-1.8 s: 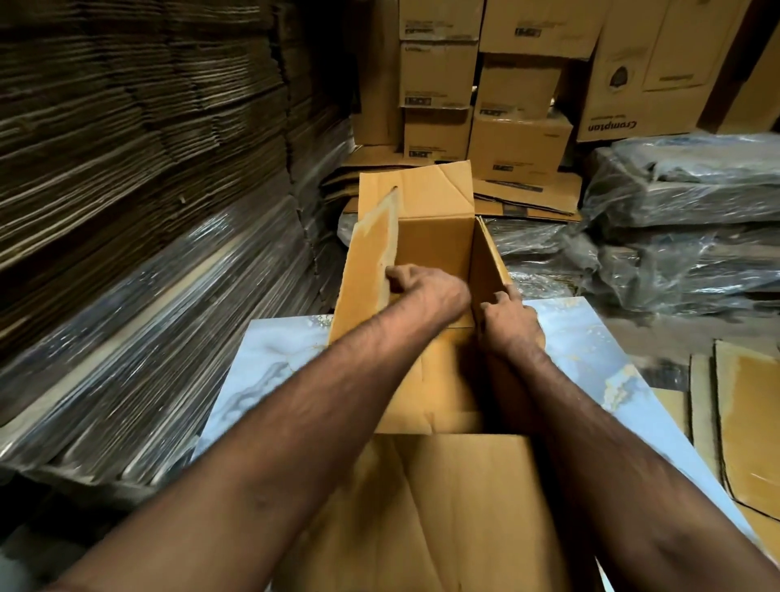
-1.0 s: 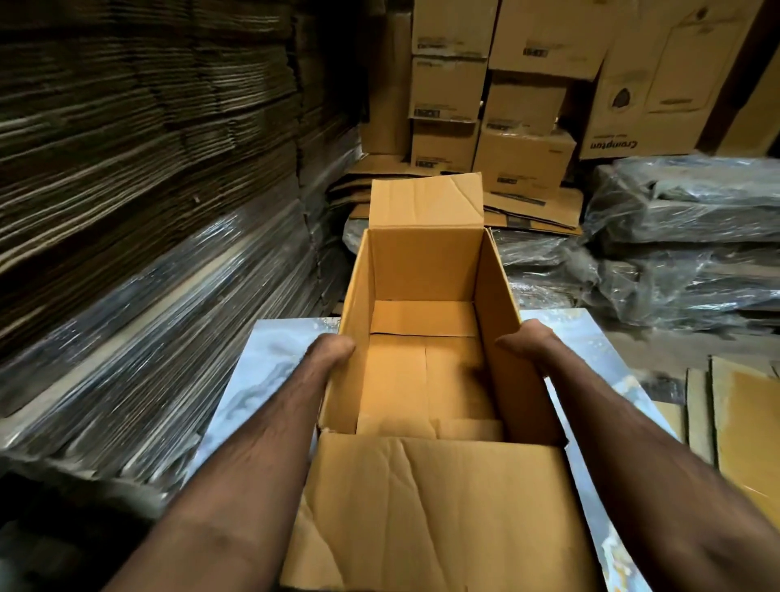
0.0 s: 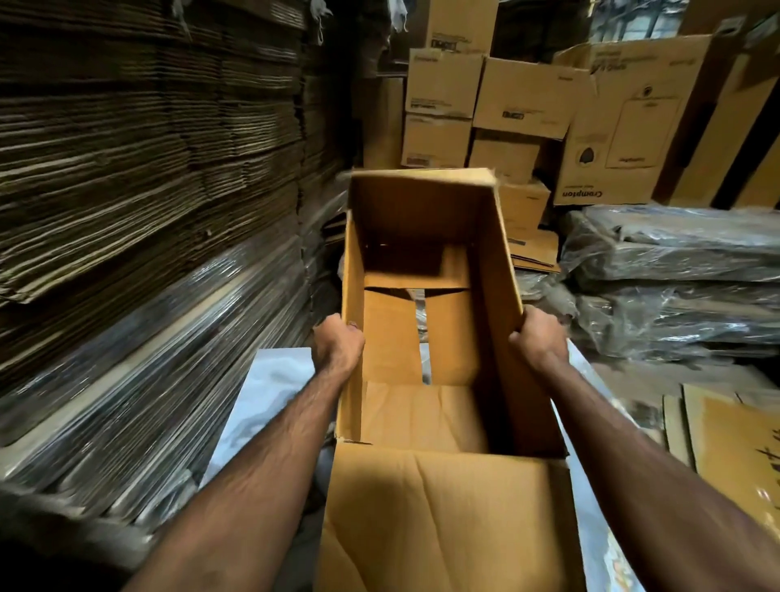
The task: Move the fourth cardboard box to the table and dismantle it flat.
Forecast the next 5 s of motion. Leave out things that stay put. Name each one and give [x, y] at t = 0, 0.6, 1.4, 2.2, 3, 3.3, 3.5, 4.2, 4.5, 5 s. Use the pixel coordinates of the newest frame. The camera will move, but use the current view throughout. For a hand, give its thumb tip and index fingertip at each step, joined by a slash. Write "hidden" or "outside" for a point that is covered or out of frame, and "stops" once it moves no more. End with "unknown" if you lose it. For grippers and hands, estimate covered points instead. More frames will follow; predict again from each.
brown boAt cardboard box: [439, 348] [438, 324] [447, 337] [500, 315] [497, 284] [472, 307] [457, 311] [402, 336] [397, 350] [414, 385]
left hand: [350, 323]/[345, 328] [325, 311]/[316, 318] [357, 294]/[358, 306] [394, 276]/[397, 290] [392, 257]/[398, 264] [375, 269]/[377, 274] [359, 278]/[362, 284] [357, 282]/[333, 280] [378, 305]/[368, 309] [363, 386]/[380, 399]
right hand: [520, 334]/[517, 323] [539, 316]/[537, 297] [479, 329]/[473, 287] [447, 350]/[447, 327] [488, 281]/[498, 255] [487, 269]/[482, 247] [492, 242]/[485, 204] [434, 306]/[421, 288] [417, 315]/[408, 297] [399, 449]/[390, 398]

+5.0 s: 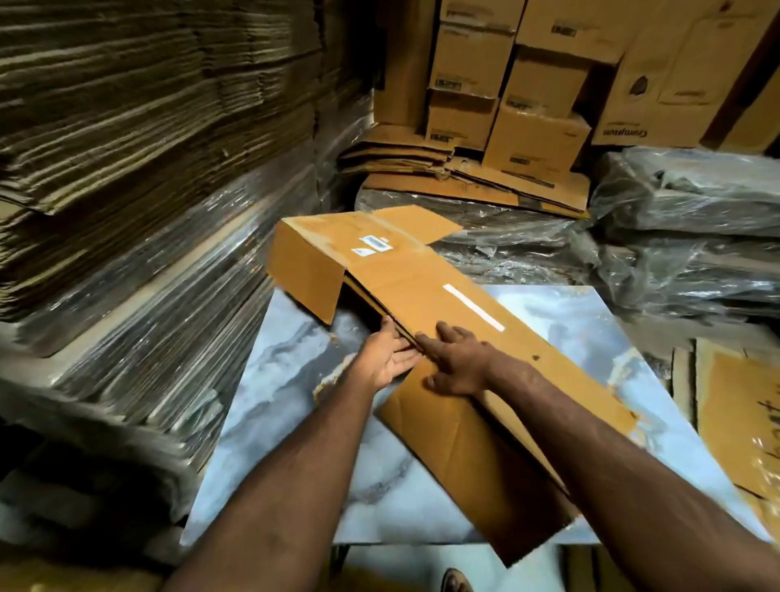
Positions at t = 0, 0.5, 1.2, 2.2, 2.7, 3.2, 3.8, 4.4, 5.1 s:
brown boAt cardboard box: [445, 323] [469, 354] [495, 366] [524, 352] [517, 285] [557, 309] [596, 216] [543, 332] [574, 344]
left hand: [392, 321]/[407, 335] [435, 401]/[416, 383] [421, 412]/[386, 415] [432, 358]/[441, 351] [528, 320]/[518, 307] [492, 267]/[500, 267] [514, 235]/[524, 226] [476, 364]/[485, 358] [492, 392]/[487, 359]
right hand: [429, 382]/[420, 335] [469, 410]/[477, 369] [542, 422]/[565, 420] [574, 457]/[549, 375] [583, 295]/[563, 280] [585, 334]/[588, 344] [659, 232]/[656, 226] [618, 356]/[617, 337] [654, 382]/[634, 355]

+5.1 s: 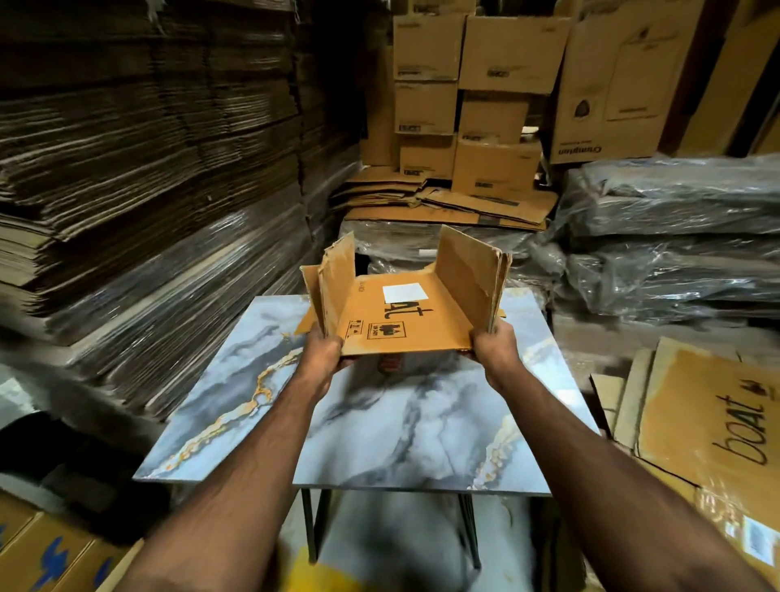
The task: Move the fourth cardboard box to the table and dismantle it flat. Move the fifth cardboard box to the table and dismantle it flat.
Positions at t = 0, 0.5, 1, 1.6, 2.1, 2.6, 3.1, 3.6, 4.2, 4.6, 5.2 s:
brown boAt cardboard box: [408, 309] [477, 252] [777, 290] outside outside outside outside outside outside outside outside
left hand: [340, 346]/[341, 323] [404, 294]/[409, 270] [629, 320]/[638, 303] [707, 456]/[704, 453] [697, 484]/[675, 483] [707, 538]/[706, 541] [715, 556]/[703, 567] outside/[734, 559] outside/[738, 587] outside/[726, 558] [512, 460]/[496, 416]
right hand: [475, 336]/[469, 319] [564, 288]/[561, 271] outside outside outside outside outside outside outside outside [540, 477]/[544, 432]

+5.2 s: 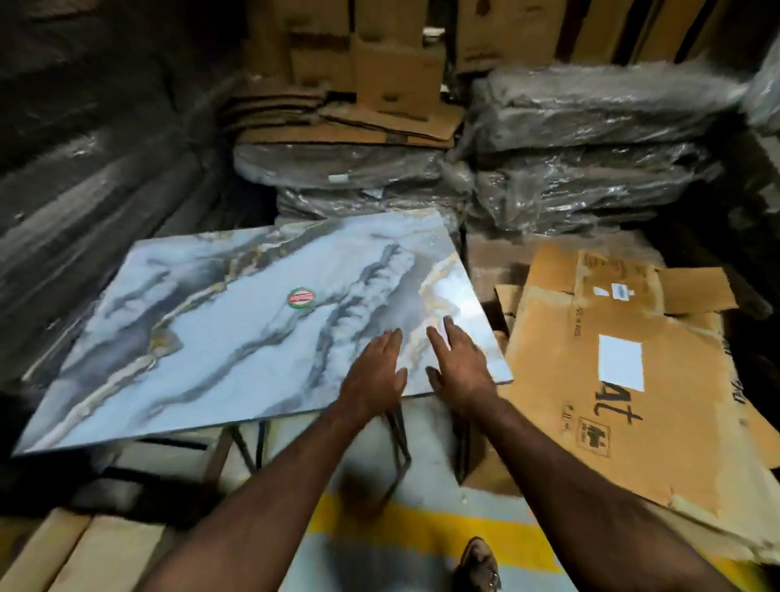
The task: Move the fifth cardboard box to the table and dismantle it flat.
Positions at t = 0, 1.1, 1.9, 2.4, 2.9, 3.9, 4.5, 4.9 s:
cardboard box with orange tape: [85, 559] [85, 559] outside outside outside outside outside outside
left hand: [403, 367]/[390, 331] outside outside outside outside outside unknown
right hand: [430, 377]/[434, 338] outside outside outside outside outside outside outside

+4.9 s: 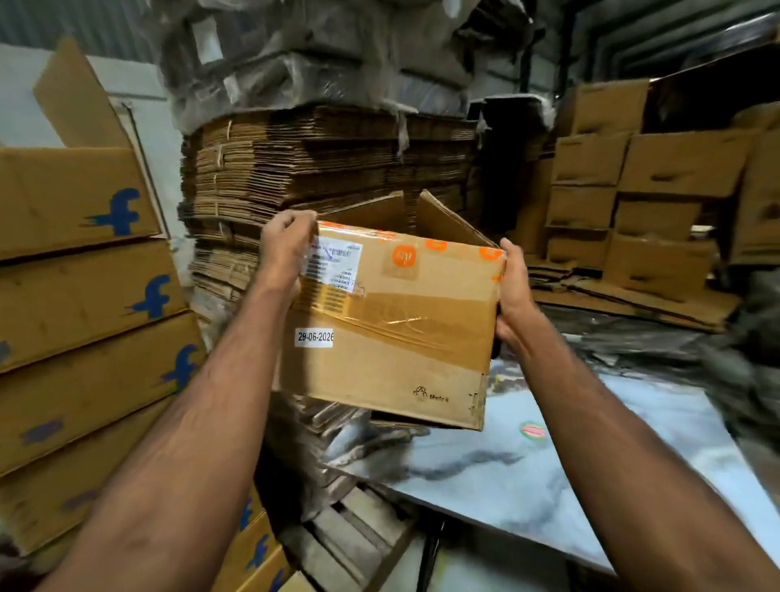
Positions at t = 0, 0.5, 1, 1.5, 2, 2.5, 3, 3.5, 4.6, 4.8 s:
cardboard box with orange tape: [392, 317] [479, 372] [498, 375] [516, 379] [528, 372] [525, 370] [516, 370] [522, 366] [490, 343] [499, 346]
left hand: [317, 216]/[317, 220] [421, 301]/[418, 306] [450, 342]/[458, 337] [484, 389]/[481, 363] [514, 387]/[494, 350] [497, 333]/[501, 311] [456, 316]/[447, 300] [454, 318]/[448, 308] [458, 290]/[446, 300] [484, 311]/[474, 310]
right hand: [500, 242]/[464, 266] [556, 304]/[534, 316] [570, 357]/[565, 364] [579, 394]/[586, 388] [574, 369]/[584, 363] [541, 320]/[536, 306] [479, 356]/[497, 338] [535, 354]/[551, 348] [544, 321]/[540, 329] [559, 345]/[556, 358]

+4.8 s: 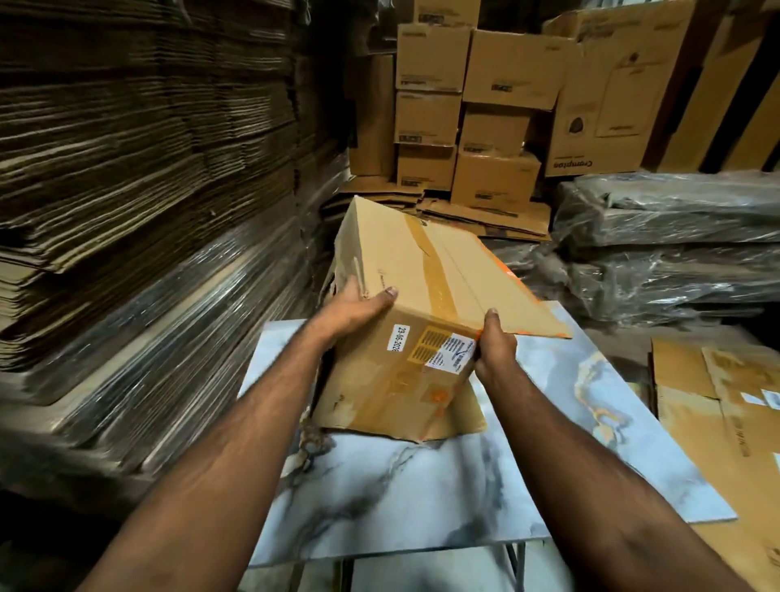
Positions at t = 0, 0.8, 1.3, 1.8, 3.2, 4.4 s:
cardboard box with orange tape: [414, 323] [470, 341] [459, 328] [472, 329] [467, 326] [465, 345]
left hand: [406, 290]/[372, 280] [521, 360]/[523, 340] [484, 340]/[448, 306] [472, 324]/[449, 308] [460, 281]/[423, 301] [434, 331]/[413, 314]
right hand: [487, 308]/[479, 322] [568, 377]/[557, 372] [543, 326]/[537, 330] [507, 308]/[500, 292] [447, 308]/[461, 293] [469, 468]/[479, 436]

